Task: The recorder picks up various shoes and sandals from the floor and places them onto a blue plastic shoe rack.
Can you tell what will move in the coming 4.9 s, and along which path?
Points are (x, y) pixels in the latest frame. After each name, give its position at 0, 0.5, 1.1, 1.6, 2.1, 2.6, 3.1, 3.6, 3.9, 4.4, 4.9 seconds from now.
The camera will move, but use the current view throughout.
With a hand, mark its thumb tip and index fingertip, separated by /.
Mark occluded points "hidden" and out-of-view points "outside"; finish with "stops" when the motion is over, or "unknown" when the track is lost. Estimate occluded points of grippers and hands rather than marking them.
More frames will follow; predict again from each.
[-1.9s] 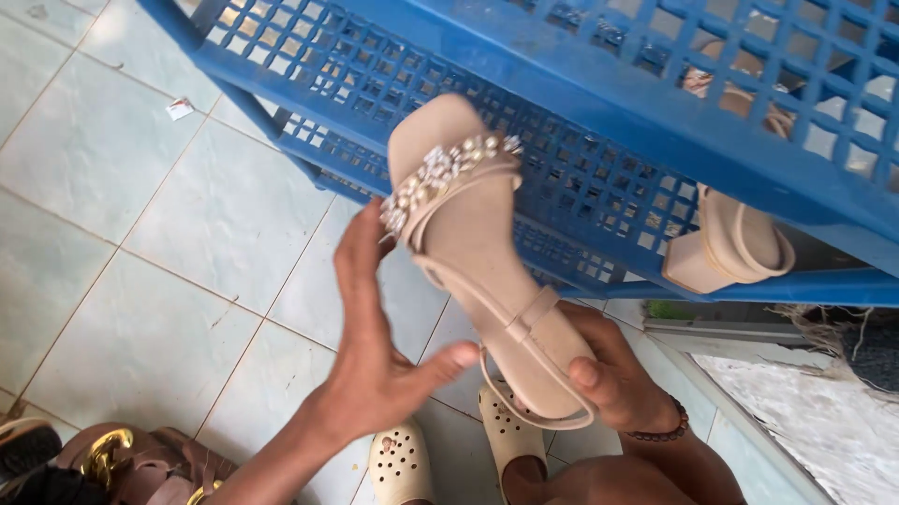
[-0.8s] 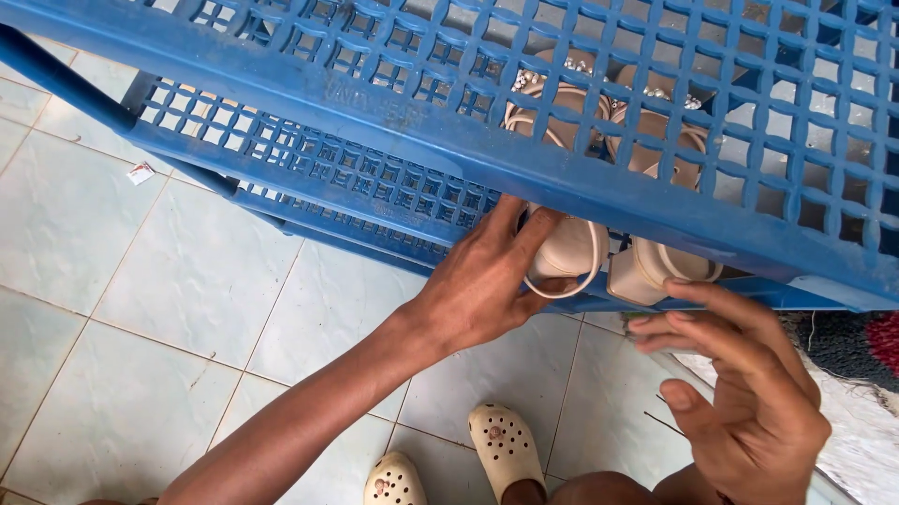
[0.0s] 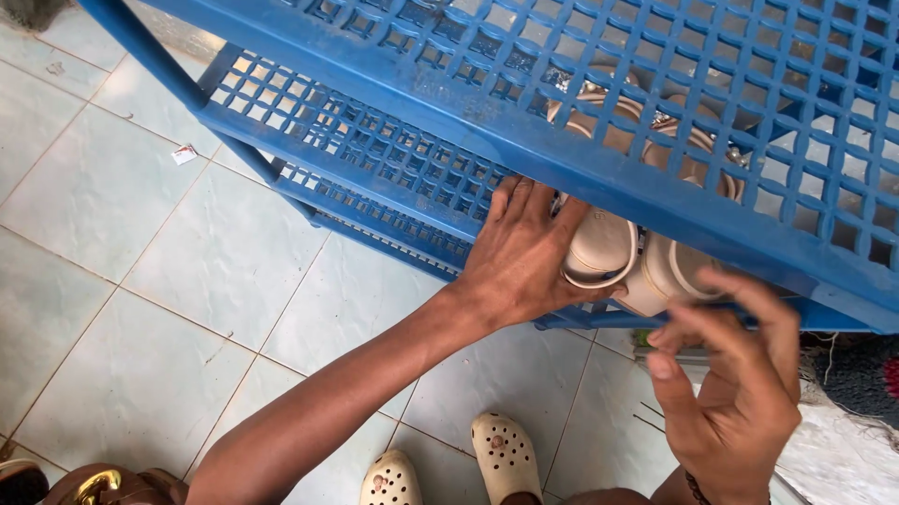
beige heeled sandal with pearl strap: (604, 217) (604, 221) (604, 182) (604, 182) hidden hidden hidden hidden hidden hidden hidden
brown mule with gold chain: (112, 488) (112, 488) (112, 488) (112, 488) (112, 488) (112, 488) outside (171, 491) (253, 433) (280, 421) (314, 379)
brown mule with gold chain: outside outside outside outside outside outside outside outside outside (211, 492) (206, 497)
left hand: (611, 296)/(600, 179) (607, 300)/(596, 192) (573, 301)/(569, 200) (560, 300)/(549, 219) (391, 367)/(384, 334) (273, 478)/(270, 463) (220, 495)/(180, 497) (233, 483)/(209, 476) (297, 452)/(277, 441) (324, 452)/(311, 443) (281, 470)/(267, 471)
right hand: (655, 348)/(673, 314) (608, 321)/(623, 283) (636, 295)/(687, 269) (591, 354)/(592, 352) (372, 383)/(379, 383) (221, 504)/(233, 500) outside/(276, 503) outside (321, 456)/(323, 423) (312, 382)/(313, 367) (354, 308)/(344, 303)

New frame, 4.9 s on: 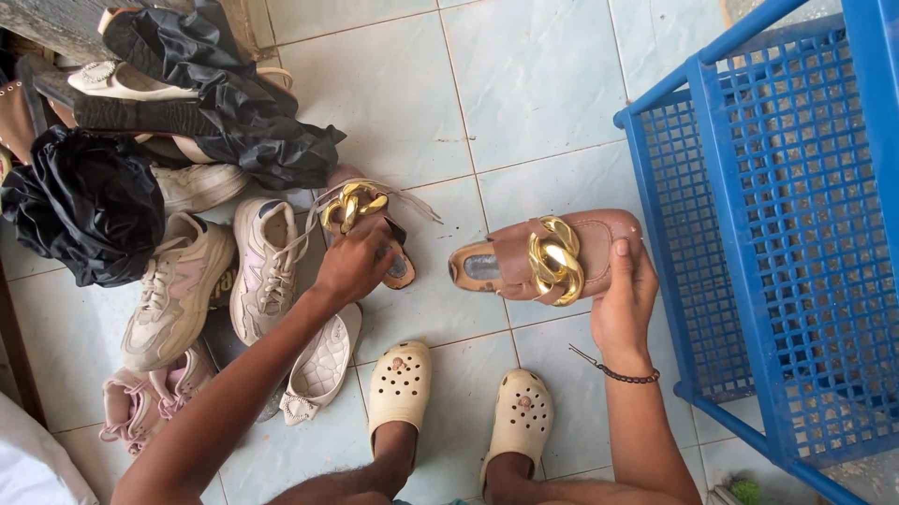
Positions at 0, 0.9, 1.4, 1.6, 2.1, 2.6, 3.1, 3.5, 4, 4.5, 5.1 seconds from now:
brown mule with gold chain: (548, 258) (495, 280) (486, 278) (486, 282) (480, 271) (485, 262) (494, 279) (493, 259) (541, 224) (539, 226) (515, 224)
left hand: (397, 257)/(384, 244) (482, 298)/(479, 282) (471, 290)/(469, 277) (471, 295)/(466, 272) (470, 294)/(453, 262) (471, 300)/(452, 259) (476, 287)/(474, 277) (464, 269)/(471, 253) (490, 270)/(473, 230) (492, 240)/(498, 241) (466, 218)/(475, 213)
right hand: (625, 245)/(609, 226) (495, 301)/(514, 229) (537, 283)/(545, 215) (540, 276)/(565, 196) (484, 274)/(505, 204) (450, 319)/(454, 261) (542, 282)/(524, 222) (558, 241)/(525, 216) (603, 235)/(592, 194) (605, 243)/(590, 205) (540, 261)/(616, 218)

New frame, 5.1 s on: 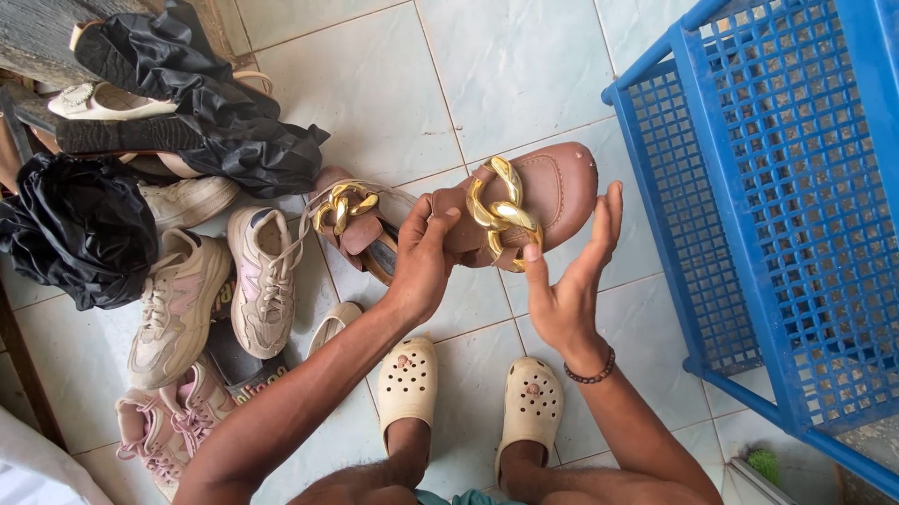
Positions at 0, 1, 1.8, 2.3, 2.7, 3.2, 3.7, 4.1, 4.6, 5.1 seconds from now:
brown mule with gold chain: (503, 210) (480, 193) (473, 189) (505, 250) (552, 231) (580, 202) (526, 264) (530, 290) (529, 294) (526, 271)
left hand: (454, 209)/(463, 203) (429, 194)/(460, 187) (432, 193)/(454, 177) (462, 233)/(489, 232) (495, 264)/(500, 232) (505, 293)/(514, 234) (509, 231)/(495, 162) (483, 213)/(486, 156) (478, 208)/(494, 212) (492, 231)/(481, 203)
right hand: (531, 246)/(603, 197) (482, 295)/(475, 267) (465, 332)/(456, 316) (576, 257)/(533, 203) (639, 202)/(582, 171) (659, 197)/(614, 168) (591, 213)/(513, 209) (592, 240)/(528, 239) (589, 243)/(524, 244) (579, 234)/(527, 223)

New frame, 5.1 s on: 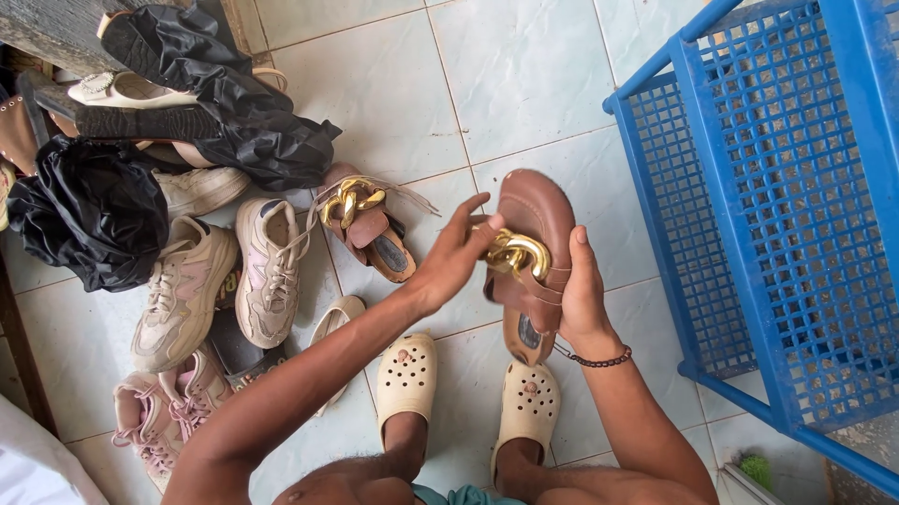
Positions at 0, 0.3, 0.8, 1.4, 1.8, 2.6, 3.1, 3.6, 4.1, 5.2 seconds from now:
brown mule with gold chain: (531, 264) (527, 247) (534, 267) (676, 291) (793, 365) (842, 455) (840, 459) (850, 410) stops
brown mule with gold chain: (365, 220) (365, 220) (365, 220) (365, 220) (365, 220) (365, 220) (365, 220) (365, 220) (361, 238) (496, 285)
left hand: (499, 224)/(487, 198) (531, 312)/(479, 202) (528, 317)/(508, 240) (647, 339)/(639, 239) (776, 367)/(769, 347) (843, 451)/(852, 430) (830, 450)/(851, 417) (658, 316)/(658, 308) (384, 217)/(369, 183) (465, 307)/(517, 290)
right hand: (584, 230)/(532, 219) (567, 237)/(548, 211) (567, 241)/(598, 188) (722, 327)/(706, 277) (863, 436)/(808, 364) (799, 468)/(772, 437) (809, 471)/(782, 446) (710, 357)/(682, 361) (545, 301)/(533, 313) (568, 267)/(562, 252)

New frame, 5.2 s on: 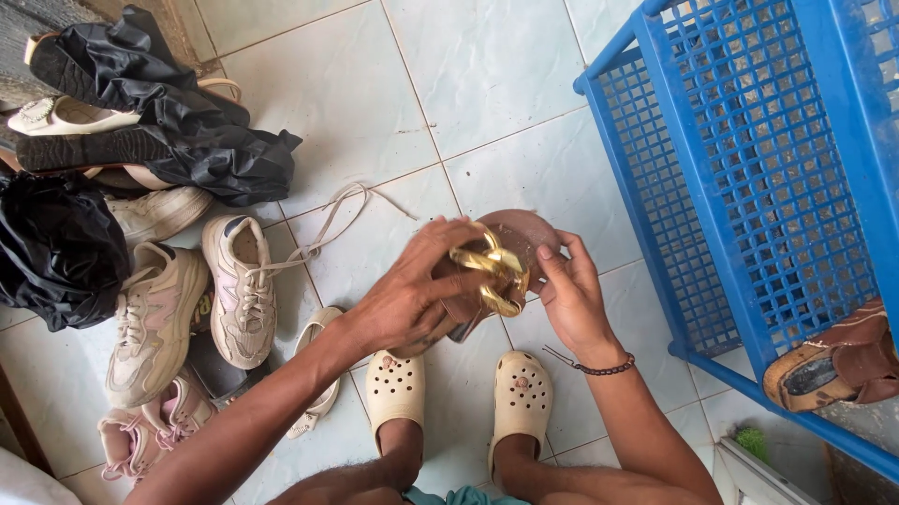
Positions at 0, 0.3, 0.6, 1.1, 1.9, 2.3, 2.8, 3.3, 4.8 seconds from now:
brown mule with gold chain: (480, 274) (494, 230) (487, 235) (475, 246) (443, 204) (413, 182) (435, 222) (427, 203) (442, 209)
left hand: (445, 303)/(494, 280) (440, 244)/(439, 234) (446, 227)/(465, 225) (452, 241)/(462, 244) (445, 214)/(453, 217) (429, 200)/(433, 211) (452, 220)/(466, 241) (433, 191)/(463, 207) (471, 257)/(472, 262)
right hand: (548, 249)/(540, 234) (560, 249)/(573, 225) (558, 258)/(569, 226) (534, 268)/(570, 206) (508, 269)/(519, 219) (497, 279)/(508, 227) (477, 327)/(473, 270) (500, 292)/(512, 238) (537, 263)/(572, 196)

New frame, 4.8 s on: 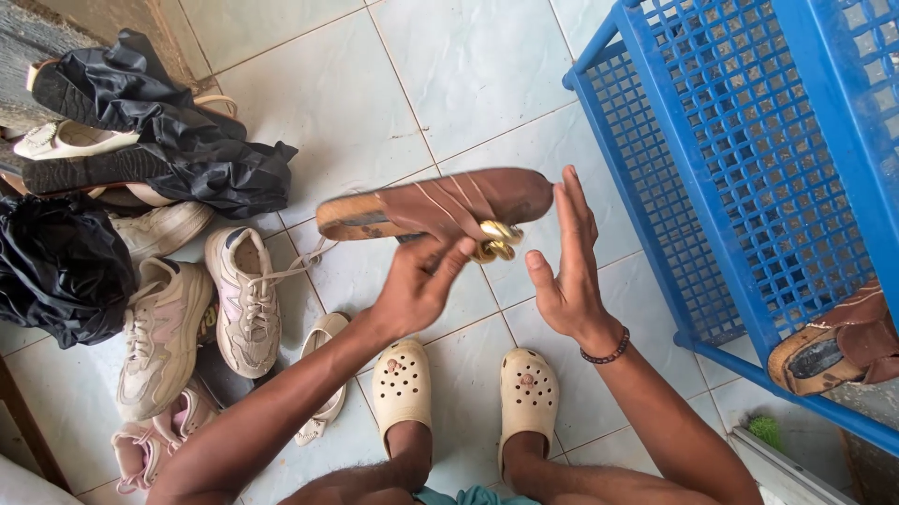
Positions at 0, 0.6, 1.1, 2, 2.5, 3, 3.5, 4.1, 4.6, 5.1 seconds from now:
brown mule with gold chain: (438, 208) (427, 205) (438, 196) (454, 225) (459, 239) (458, 225) (473, 206) (552, 266) (581, 277) (620, 239)
left hand: (467, 252)/(469, 258) (459, 246)/(462, 245) (422, 196)/(446, 203) (424, 197)/(461, 189) (420, 191)/(502, 199) (419, 182)/(492, 182) (484, 238)/(506, 231) (507, 386)/(477, 353) (526, 353)/(521, 230) (543, 281)/(531, 268)
right hand: (530, 253)/(562, 186) (552, 259)/(563, 184) (536, 262)/(548, 203) (521, 258)/(562, 185) (456, 292)/(471, 216) (470, 286)/(485, 217) (544, 296)/(500, 261) (659, 273)/(590, 213) (634, 316)/(613, 209) (758, 273)/(664, 229)

